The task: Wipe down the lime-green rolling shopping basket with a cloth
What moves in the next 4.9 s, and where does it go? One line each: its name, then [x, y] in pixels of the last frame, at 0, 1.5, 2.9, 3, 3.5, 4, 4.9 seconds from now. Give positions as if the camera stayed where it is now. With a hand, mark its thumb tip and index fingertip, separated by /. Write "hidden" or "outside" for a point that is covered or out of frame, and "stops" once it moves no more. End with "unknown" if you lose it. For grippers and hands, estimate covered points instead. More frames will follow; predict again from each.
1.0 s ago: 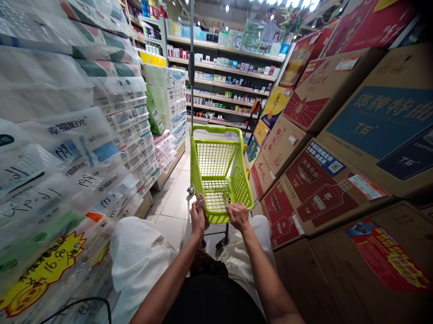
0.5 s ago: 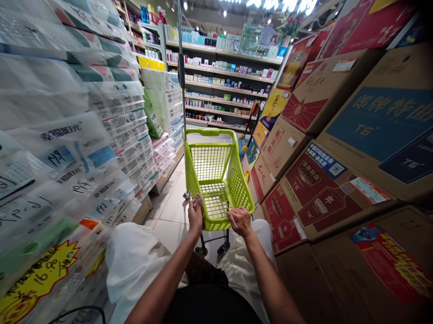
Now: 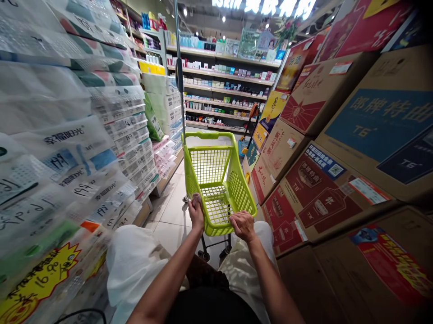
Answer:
lime-green rolling shopping basket: [215, 185] [220, 188] [209, 186] [207, 187] stops
small pinkish-grey cloth: hidden [202, 194] [162, 174] [156, 170] [154, 168] [152, 163] [161, 182]
right hand: [230, 217]/[232, 225] [217, 229]/[222, 236] [234, 214]/[237, 222] stops

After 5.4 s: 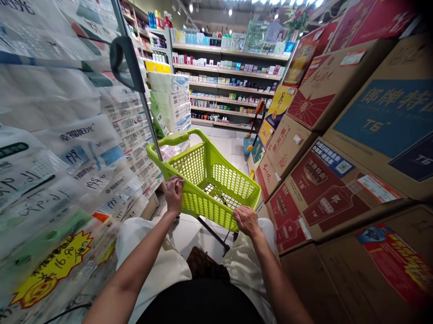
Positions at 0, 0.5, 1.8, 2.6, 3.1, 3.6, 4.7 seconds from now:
small pinkish-grey cloth: [174, 182] [187, 186] [207, 207] [220, 216] [207, 210] [195, 205] [171, 176]
left hand: [180, 181]/[178, 178] [193, 188]/[192, 187] [216, 211]/[215, 209] [226, 227]/[228, 226] [210, 209]/[208, 212] [196, 199]/[193, 201] [174, 178]/[170, 177]
right hand: [234, 211]/[235, 218] [244, 210]/[237, 219] [245, 212]/[232, 210] stops

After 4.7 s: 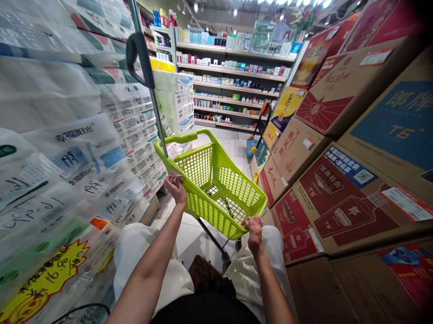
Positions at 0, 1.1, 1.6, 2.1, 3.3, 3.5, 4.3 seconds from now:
lime-green rolling shopping basket: [212, 186] [211, 181] [215, 181] [223, 183] [233, 178] [232, 179] [229, 177]
small pinkish-grey cloth: [175, 180] [170, 177] hidden hidden [214, 189] [216, 187] [225, 190]
left hand: [178, 182]/[174, 180] [170, 177]/[171, 177] unknown
right hand: [251, 222]/[244, 232] [231, 202]/[231, 205] [232, 199]/[234, 202] [218, 184]/[216, 187] [239, 191]/[229, 188] [238, 190]/[228, 188] [246, 188]/[235, 185]

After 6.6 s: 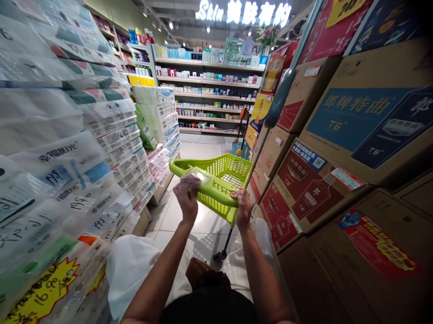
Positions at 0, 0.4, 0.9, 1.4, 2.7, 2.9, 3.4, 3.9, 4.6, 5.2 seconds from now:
lime-green rolling shopping basket: [215, 184] [215, 181] [216, 181] [219, 181] [223, 182] [220, 183] [224, 183] [221, 182] [219, 184] [224, 185]
small pinkish-grey cloth: [190, 183] [188, 164] [199, 167] [223, 182] [197, 178] [189, 173] [190, 183] [182, 186] [170, 190] [185, 179]
left hand: [192, 184]/[193, 183] [192, 169]/[194, 168] [201, 166]/[204, 166] [224, 191]/[229, 190] [202, 181]/[200, 182] [195, 172]/[192, 175] [195, 187]/[196, 187] unknown
right hand: [240, 195]/[229, 199] [235, 193]/[228, 198] [236, 194]/[229, 198] [249, 194]/[242, 197] [242, 183]/[243, 192] [241, 183]/[243, 191] [247, 186]/[246, 194] [240, 186]/[240, 194] [244, 188]/[244, 196] [257, 189]/[255, 195]

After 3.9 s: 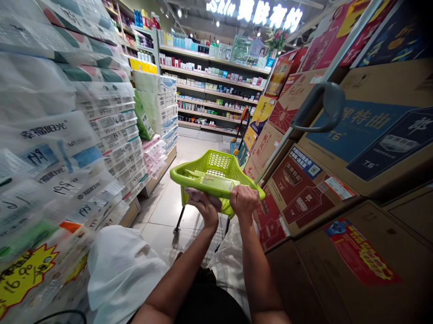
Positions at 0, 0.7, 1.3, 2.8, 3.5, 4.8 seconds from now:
lime-green rolling shopping basket: [216, 182] [215, 184] [220, 184] [229, 186] [228, 185] [226, 183]
small pinkish-grey cloth: [177, 181] [163, 185] [181, 175] hidden [206, 182] [211, 190]
right hand: [236, 187]/[235, 196] [239, 190]/[238, 198] [252, 192]/[250, 198] [243, 207]/[235, 207] [249, 210]/[238, 200] [247, 209]/[233, 200]

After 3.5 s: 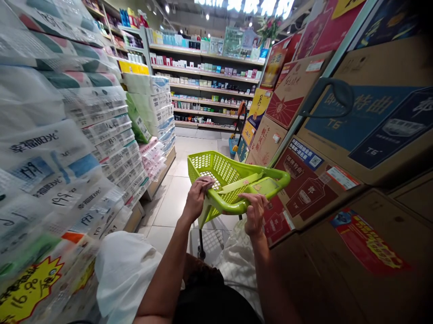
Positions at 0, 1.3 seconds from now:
small pinkish-grey cloth: [206, 183] [212, 190]
left hand: [208, 188]/[216, 186] [215, 197]/[222, 196]

